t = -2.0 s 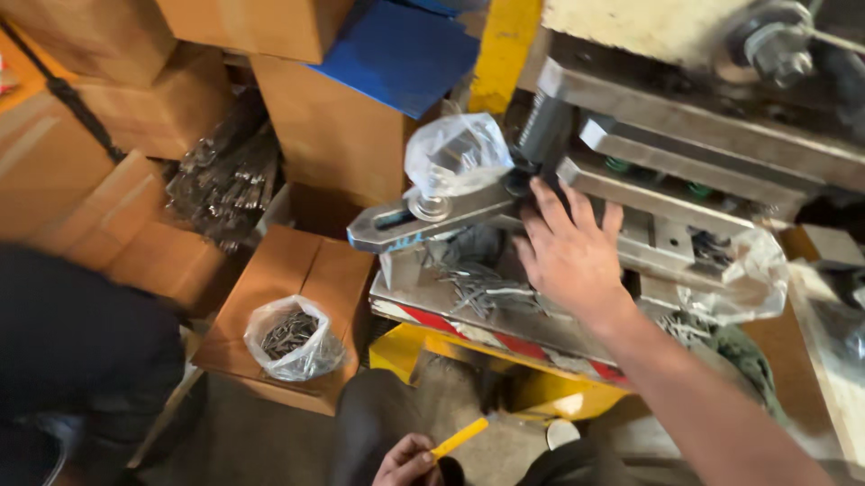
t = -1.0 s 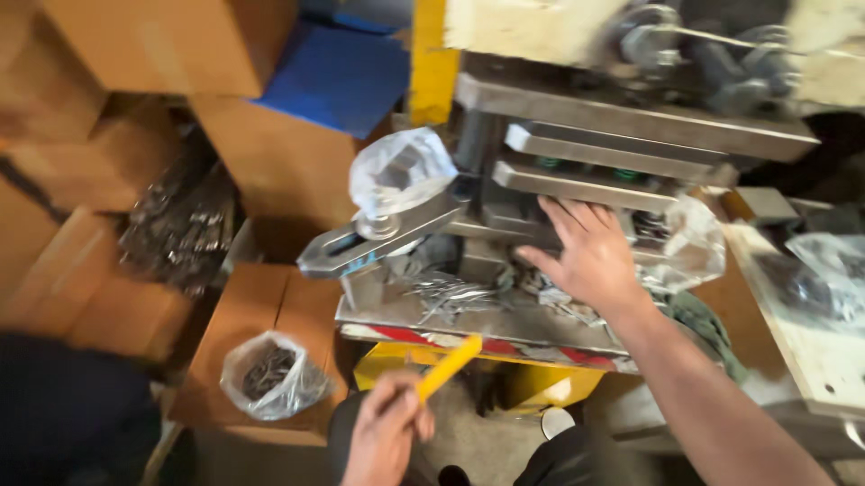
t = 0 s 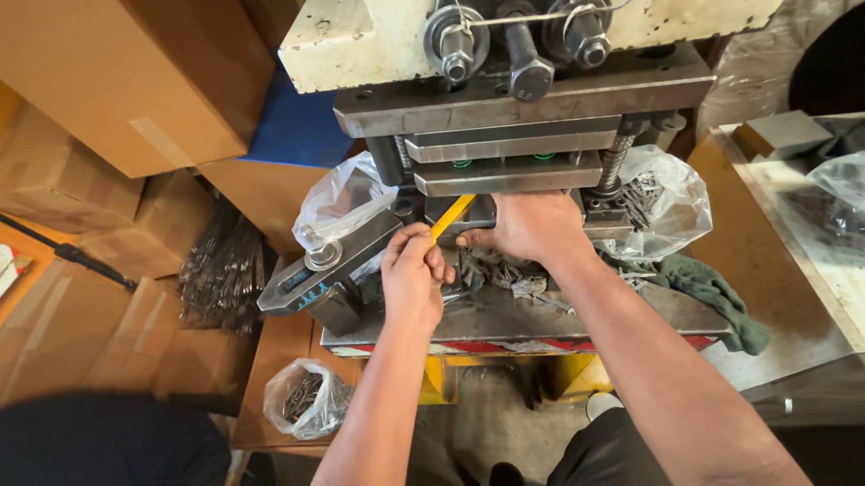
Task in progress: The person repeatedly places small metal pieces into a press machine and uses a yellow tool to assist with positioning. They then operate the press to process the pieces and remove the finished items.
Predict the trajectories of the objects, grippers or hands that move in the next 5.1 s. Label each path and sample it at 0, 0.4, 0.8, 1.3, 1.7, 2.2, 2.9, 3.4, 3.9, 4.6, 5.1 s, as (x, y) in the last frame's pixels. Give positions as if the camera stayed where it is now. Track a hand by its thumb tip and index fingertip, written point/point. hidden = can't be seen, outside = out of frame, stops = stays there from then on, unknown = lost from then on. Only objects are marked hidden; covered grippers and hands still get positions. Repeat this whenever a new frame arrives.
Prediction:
yellow utility knife: (451, 215) (455, 216) (442, 261) (444, 432) (451, 425) (446, 419) (445, 416) (440, 428) (444, 428) (459, 417) (449, 411)
small thin metal strip: hidden hidden hidden hidden hidden hidden hidden hidden (479, 301) (481, 273) hidden
left hand: (429, 235)/(429, 230) (434, 238)/(436, 233) (416, 302)/(421, 295) (422, 447)/(424, 443) (432, 446)/(432, 443) (428, 442)/(429, 438) (424, 438)/(426, 433) (424, 454)/(427, 446) (428, 453)/(430, 444) (442, 439)/(445, 431) (433, 438)/(435, 433)
right hand: (462, 248)/(481, 180) (461, 251)/(483, 185) (468, 240)/(471, 195) (473, 214)/(471, 211) (430, 229)/(435, 213) (436, 241)/(437, 173) (435, 219)/(467, 166) (492, 311)/(490, 300) (489, 311)/(495, 308) (505, 293)/(497, 283) (426, 231)/(446, 178)

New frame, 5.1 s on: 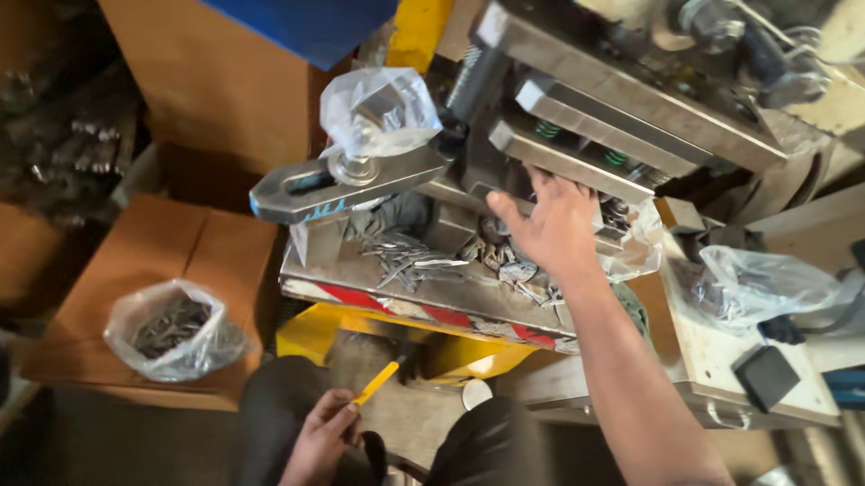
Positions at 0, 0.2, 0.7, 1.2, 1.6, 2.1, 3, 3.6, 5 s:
yellow utility knife: (376, 383) (371, 382) (370, 385) (369, 382) (369, 383) (369, 380) (395, 405) (381, 405) (374, 410)
left hand: (352, 408)/(354, 403) (349, 406)/(353, 402) (347, 408)/(350, 402) (347, 406)/(350, 401) (344, 408)/(347, 404) (348, 402)/(351, 391) (389, 412)/(389, 397) (368, 419)/(370, 407) (350, 425)/(356, 414)
right hand: (490, 200)/(525, 158) (485, 185)/(521, 155) (484, 184)/(515, 152) (487, 202)/(529, 144) (484, 214)/(523, 145) (485, 294)/(504, 256) (541, 227)/(592, 181) (546, 333)/(552, 314) (546, 317)/(542, 328)

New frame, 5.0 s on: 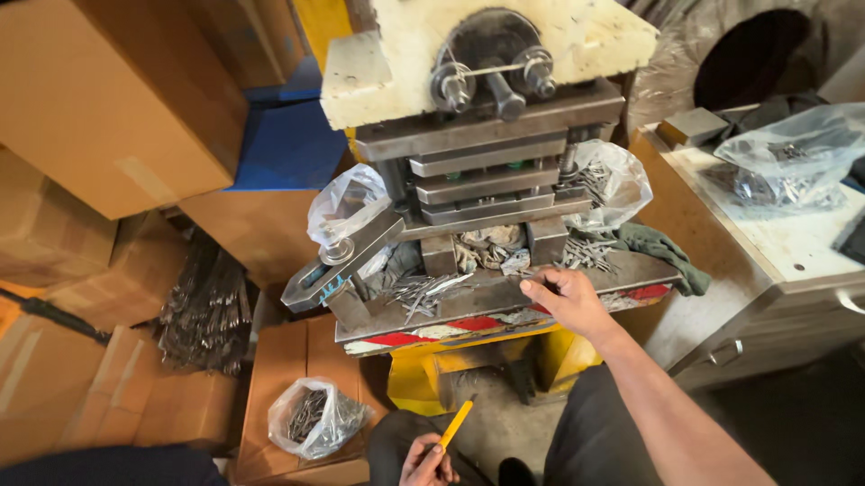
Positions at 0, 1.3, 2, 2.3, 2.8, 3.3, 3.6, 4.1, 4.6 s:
yellow utility knife: (456, 424) (430, 211) (441, 211) (437, 207) (442, 213) (442, 336) (460, 421) (460, 419) (462, 412)
left hand: (440, 444)/(442, 433) (413, 222)/(413, 217) (424, 224)/(425, 218) (416, 215)/(417, 215) (424, 231)/(422, 228) (414, 365)/(412, 363) (439, 444)/(438, 441) (439, 437)/(438, 435) (444, 432)/(442, 430)
right hand: (525, 287)/(532, 296) (526, 306)/(536, 307) (525, 307)/(536, 306) (522, 307)/(533, 305) (520, 308)/(530, 305) (508, 290)/(510, 279) (426, 240)/(438, 188) (407, 230)/(422, 182) (403, 231)/(398, 226)

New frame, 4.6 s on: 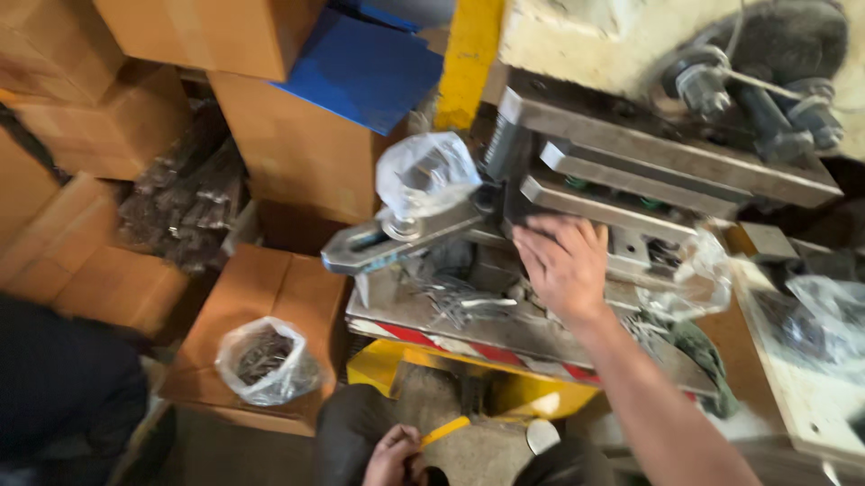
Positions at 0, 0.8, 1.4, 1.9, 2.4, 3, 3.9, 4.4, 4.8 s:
right hand: (516, 243)/(517, 236) (514, 246)/(551, 203) (522, 246)/(540, 214) (535, 251)/(545, 204) (533, 243)/(555, 190) (529, 240)/(551, 183) (550, 316)/(550, 309) (538, 334)/(543, 330) (543, 356)/(551, 343)

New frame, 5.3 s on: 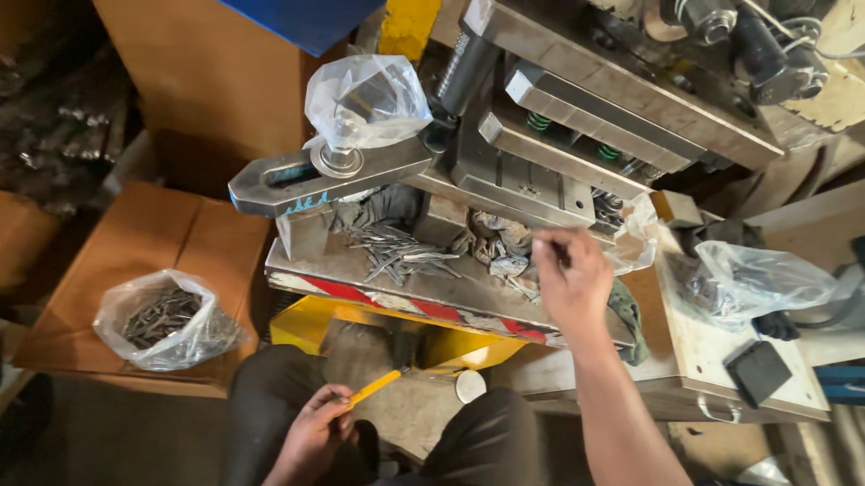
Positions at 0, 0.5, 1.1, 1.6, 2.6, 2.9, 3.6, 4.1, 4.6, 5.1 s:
yellow utility knife: (373, 386) (364, 384) (364, 383) (364, 382) (371, 381) (438, 320) (557, 201) (541, 192) (544, 193) (531, 187)
left hand: (343, 401)/(347, 397) (333, 400)/(334, 399) (333, 399)/(337, 397) (333, 396)/(337, 394) (340, 399)/(345, 391) (392, 348)/(400, 343) (538, 208)/(540, 203) (518, 194)/(520, 191) (526, 198)/(530, 194) (514, 184)/(512, 186)
right hand: (537, 245)/(542, 236) (474, 183)/(512, 145) (473, 173)/(513, 138) (480, 194)/(527, 137) (488, 262)/(500, 236) (521, 312)/(522, 303) (529, 313)/(528, 303) (528, 316)/(530, 308) stops

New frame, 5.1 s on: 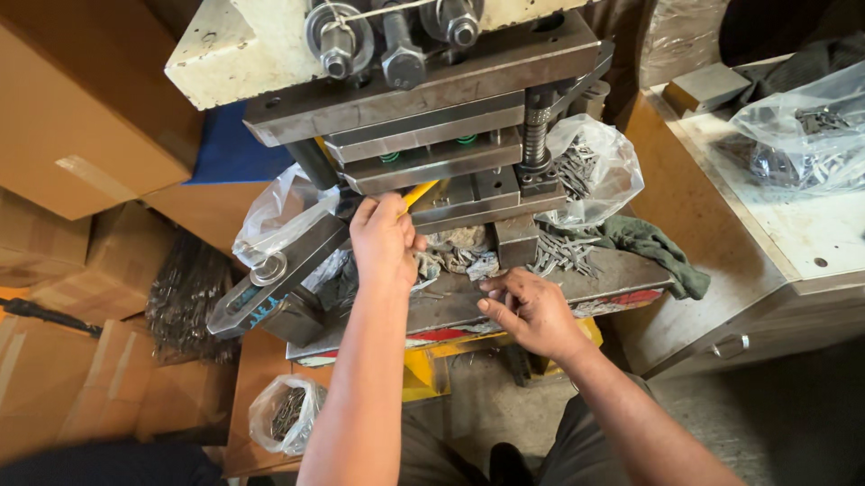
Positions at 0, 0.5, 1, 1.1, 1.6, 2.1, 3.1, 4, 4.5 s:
yellow utility knife: (418, 193) (446, 207) (435, 439) (434, 432) (439, 428) (439, 430) (440, 427) (447, 419) (443, 416)
left hand: (400, 201)/(399, 203) (418, 234)/(419, 230) (414, 440)/(413, 432) (414, 445)/(414, 436) (416, 441)/(416, 434) stops
right hand: (483, 304)/(488, 290) (484, 299)/(487, 283) (444, 232)/(461, 161) (438, 224)/(462, 165) (443, 236)/(467, 168) (471, 214)/(481, 180) (469, 216)/(455, 184) (451, 222)/(459, 179) (421, 194)/(451, 140)

